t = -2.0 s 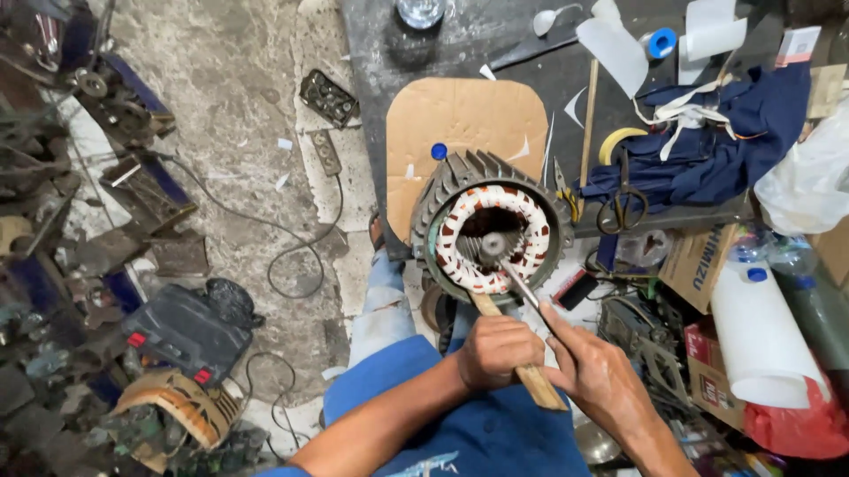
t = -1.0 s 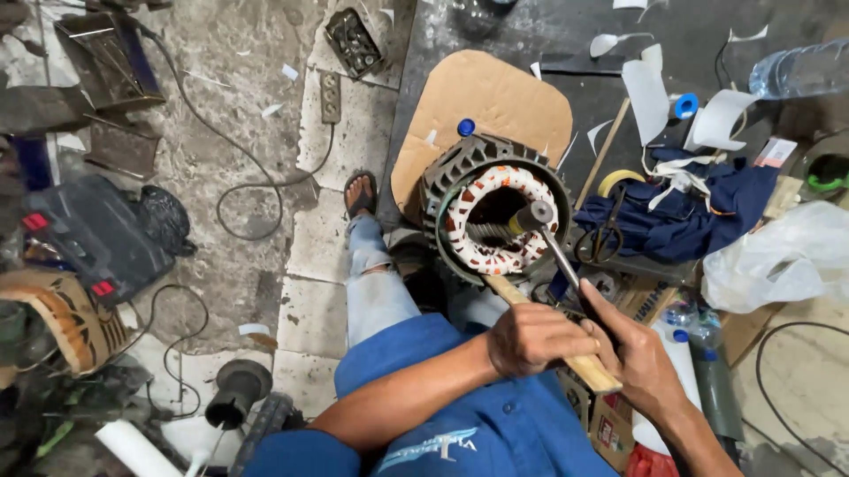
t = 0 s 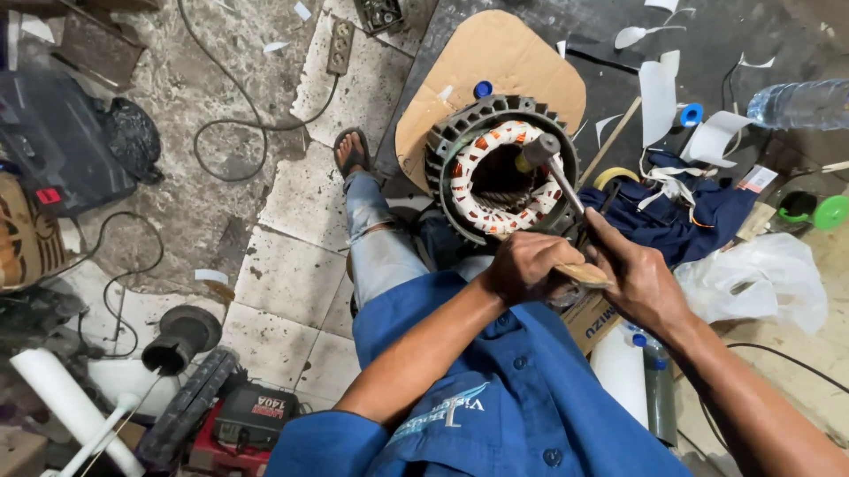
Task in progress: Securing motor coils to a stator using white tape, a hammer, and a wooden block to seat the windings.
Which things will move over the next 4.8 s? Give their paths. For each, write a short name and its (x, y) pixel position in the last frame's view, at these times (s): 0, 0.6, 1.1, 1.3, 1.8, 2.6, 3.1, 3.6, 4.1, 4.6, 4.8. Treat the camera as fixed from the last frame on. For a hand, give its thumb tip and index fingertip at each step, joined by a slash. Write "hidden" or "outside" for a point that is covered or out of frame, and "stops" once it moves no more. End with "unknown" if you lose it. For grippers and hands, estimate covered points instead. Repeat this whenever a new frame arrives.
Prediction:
small hammer with yellow-tipped head: (572, 199) (556, 236) (616, 173) (563, 220) (570, 193) (560, 202) (544, 207) (551, 204) (589, 193) (573, 167) (601, 184)
long flat wooden block: (557, 266) (560, 271) (576, 265) (581, 264) (576, 261) (574, 259) (573, 261) (568, 262) (581, 255) stops
left hand: (577, 280)/(578, 264) (582, 282)/(578, 270) (600, 265)/(602, 261) (603, 260)/(601, 257) (599, 256)/(600, 250) (600, 266)/(606, 253) (598, 262)/(600, 249) (599, 265)/(599, 251) (618, 277)/(620, 261) (607, 241)/(602, 244) (611, 254)/(613, 247)
right hand: (592, 265)/(580, 221) (593, 288)/(574, 244) (644, 242)/(644, 190) (627, 257)/(598, 213) (618, 241)/(594, 197) (602, 258)/(593, 209) (589, 271)/(579, 227) (588, 262)/(579, 213) (637, 251)/(619, 201) (628, 226)/(595, 181) (650, 240)/(634, 195)

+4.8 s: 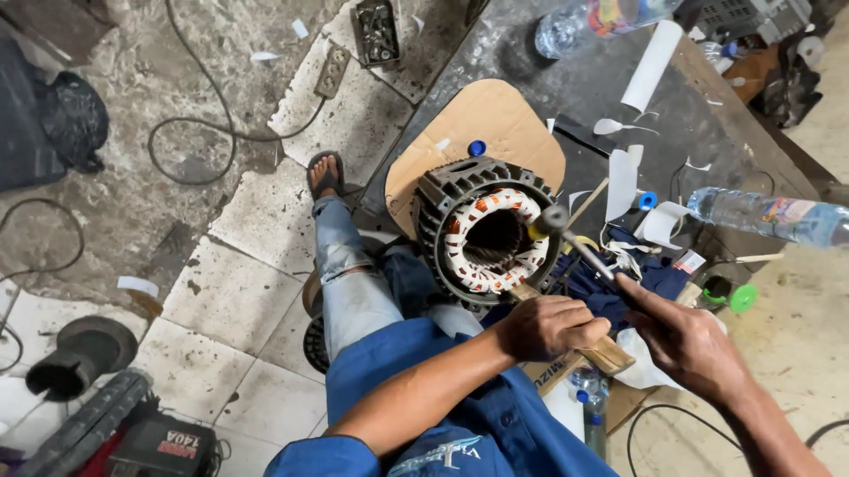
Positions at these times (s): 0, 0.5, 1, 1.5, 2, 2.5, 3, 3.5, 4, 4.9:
small hammer with yellow-tipped head: (596, 264) (656, 328) (601, 388) (509, 394) (497, 365) (495, 334) (477, 318) (503, 321) (479, 300) (452, 330)
long flat wooden block: (573, 329) (633, 321) (651, 312) (640, 260) (545, 179) (500, 226) (524, 252) (549, 253) (575, 272) (571, 247)
left hand: (606, 335)/(609, 328) (612, 316)/(633, 315) (627, 345)/(645, 311) (648, 298)/(639, 279) (588, 166)/(543, 191) (527, 201)/(493, 235) (559, 267)/(509, 258) (584, 265)/(528, 257) (614, 280)/(556, 271) (607, 274)/(552, 255)
right hand: (634, 323)/(624, 280) (637, 378)/(655, 351) (573, 431)/(589, 416) (479, 429)/(506, 415) (466, 402)/(494, 386) (460, 370)/(486, 351) (449, 354)/(472, 334) (468, 352)/(493, 335) (451, 336)/(479, 314) (435, 372)/(463, 359)

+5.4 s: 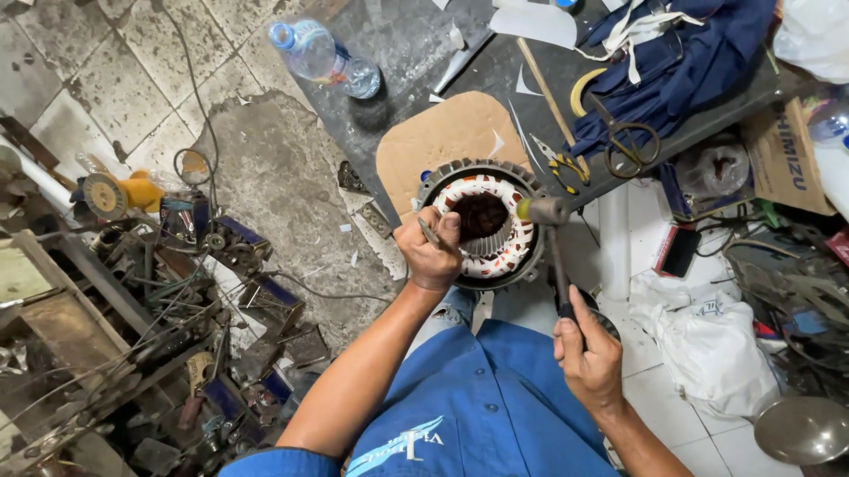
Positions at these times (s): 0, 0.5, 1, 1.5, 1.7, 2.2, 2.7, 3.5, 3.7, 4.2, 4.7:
finned motor stator with white-taped coils: (480, 223) (480, 223) (479, 223) (476, 222) (477, 222) (468, 216) (456, 221) stops
small hammer with yellow-tipped head: (558, 268) (579, 241) (559, 245) (561, 243) (566, 243) (555, 145) (461, 121) (559, 282) (533, 297) (459, 285) (470, 281)
long flat wooden block: (431, 233) (331, 250) (383, 229) (387, 199) (384, 202) (390, 230) (325, 300) (352, 308) (346, 322) (324, 322) (330, 321)
left hand: (452, 213)/(435, 244) (348, 218)/(354, 250) (448, 191)/(437, 164) (451, 185)/(444, 169) (442, 190)/(441, 167) (404, 223)/(403, 217) (334, 272)/(351, 278) (348, 298)/(362, 312) (344, 319)/(352, 340) (329, 329)/(327, 347) (342, 328)/(331, 347)
right hand: (563, 326)/(572, 292) (539, 287)/(542, 277) (540, 250)/(544, 247) (538, 254)/(546, 251) (536, 247)/(545, 244) (521, 184)/(526, 178) (464, 166)/(471, 153) (534, 322)/(537, 314) (511, 335)/(516, 327) (457, 326)/(472, 292) (473, 331)/(481, 296)

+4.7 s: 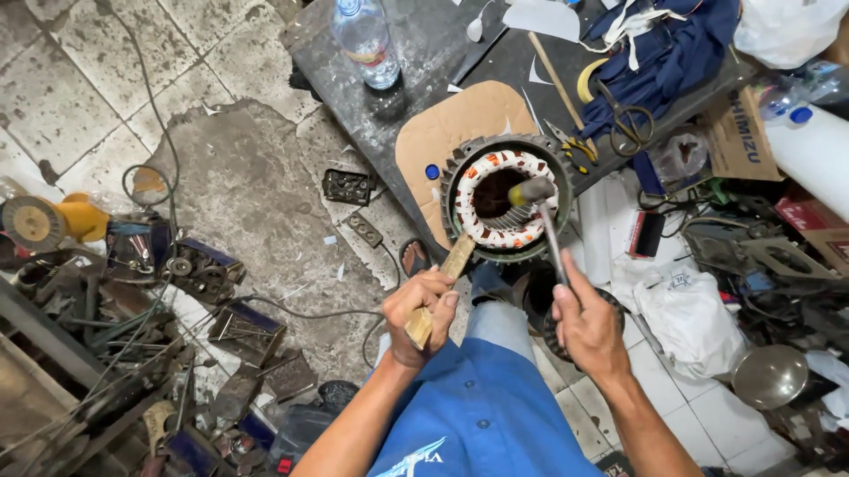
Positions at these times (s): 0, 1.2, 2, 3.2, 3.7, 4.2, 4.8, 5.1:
small hammer with yellow-tipped head: (552, 245) (545, 234) (557, 237) (568, 214) (590, 215) (592, 238) (620, 268) (568, 263)
long flat wooden block: (439, 289) (532, 202) (529, 199) (531, 192) (497, 215) (500, 184) (518, 178) (526, 179)
left hand: (460, 291)/(438, 318) (565, 176)/(534, 209) (566, 169)/(533, 204) (564, 163)/(531, 199) (522, 187)/(504, 218) (533, 159)/(497, 190) (549, 161)/(513, 183) (559, 164)/(524, 186)
right hand: (565, 292)/(563, 260) (578, 279)/(569, 240) (590, 274)/(575, 236) (604, 268)/(589, 226) (618, 262)/(606, 223) (609, 282)/(606, 245) (571, 297)/(582, 274) (552, 304)/(564, 279)

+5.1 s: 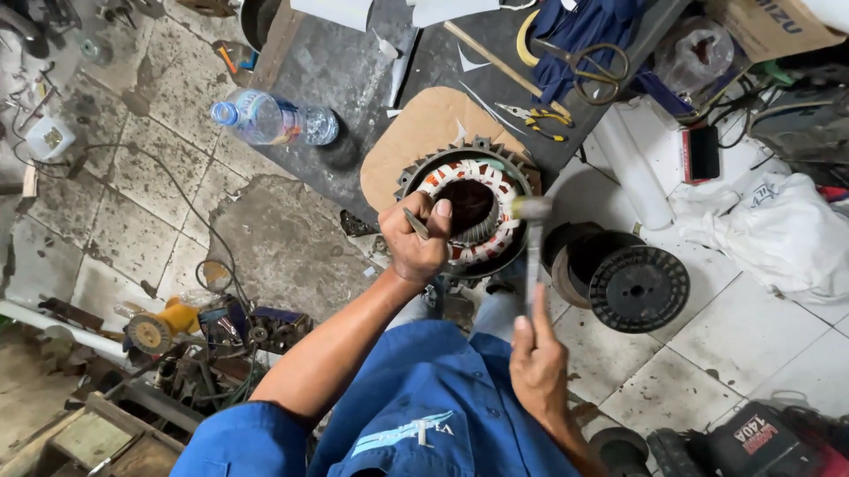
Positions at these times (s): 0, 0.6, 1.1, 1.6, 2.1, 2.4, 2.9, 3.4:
small hammer with yellow-tipped head: (533, 268) (556, 260) (556, 280) (471, 279) (468, 271) (465, 263) (506, 261) (481, 277)
long flat wooden block: (418, 225) (404, 231) (429, 217) (436, 223) (443, 209) (438, 208) (396, 227) (429, 224)
left hand: (444, 200)/(423, 230) (421, 214)/(406, 236) (453, 202)/(427, 221) (461, 201)/(431, 218) (466, 199)/(433, 217) (466, 194)/(434, 214) (426, 209)/(410, 230) (458, 204)/(430, 228)
right hand: (523, 320)/(536, 285) (547, 326)/(571, 288) (504, 321)/(527, 294) (475, 315)/(480, 282) (473, 315)/(484, 281) (464, 309)/(474, 276) (499, 315)/(516, 279) (490, 326)/(497, 289)

